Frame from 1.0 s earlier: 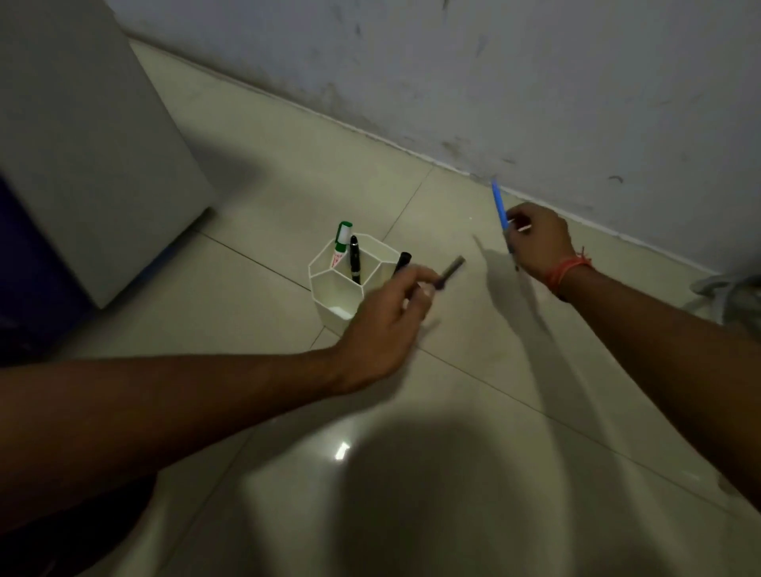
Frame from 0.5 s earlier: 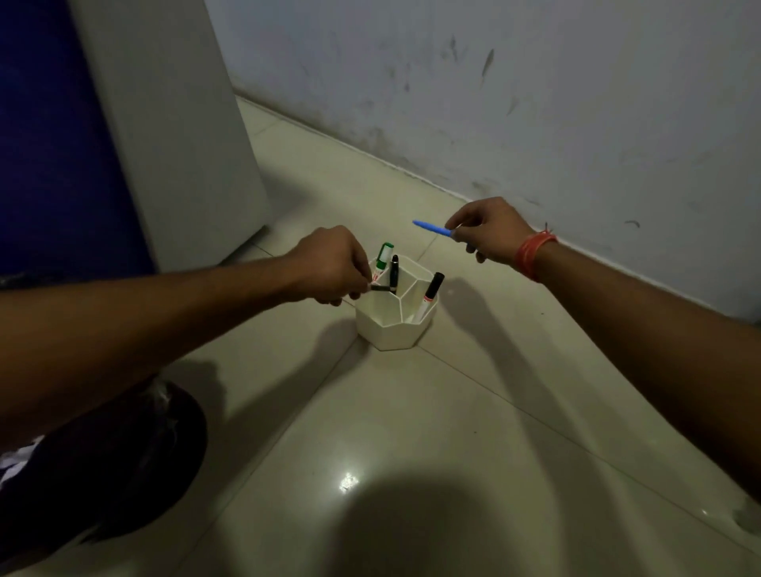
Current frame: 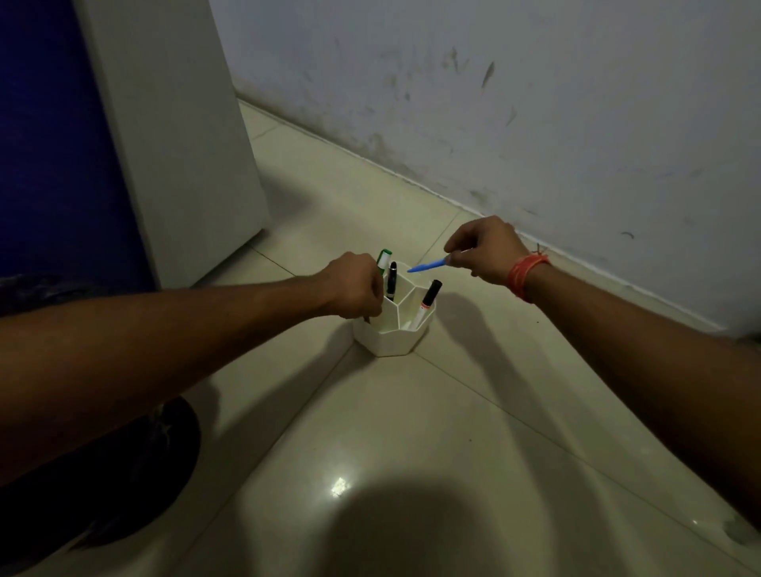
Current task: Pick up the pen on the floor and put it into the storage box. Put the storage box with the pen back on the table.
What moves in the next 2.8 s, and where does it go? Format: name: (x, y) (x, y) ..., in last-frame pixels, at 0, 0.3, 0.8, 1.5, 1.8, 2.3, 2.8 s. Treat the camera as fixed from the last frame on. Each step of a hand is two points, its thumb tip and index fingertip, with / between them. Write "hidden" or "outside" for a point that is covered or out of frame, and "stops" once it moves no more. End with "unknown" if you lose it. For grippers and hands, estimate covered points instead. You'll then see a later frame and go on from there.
dark grey pen: (367, 318) (368, 318) (368, 318) (381, 324) (392, 292) hidden hidden
blue and white pen: (436, 264) (433, 273) (426, 280) (422, 274) (430, 251) outside hidden
white compartmented storage box: (394, 316) (394, 316) (394, 316) (388, 302) (392, 269) hidden hidden
left hand: (374, 308)/(379, 302) (372, 259)/(368, 262) (353, 246)/(352, 250) (343, 256)/(343, 250) (332, 247)/(340, 241) outside unknown
right hand: (448, 257)/(448, 250) (438, 268)/(435, 261) (451, 263)/(457, 252) (383, 337)/(399, 294) (389, 309)/(408, 276) unknown

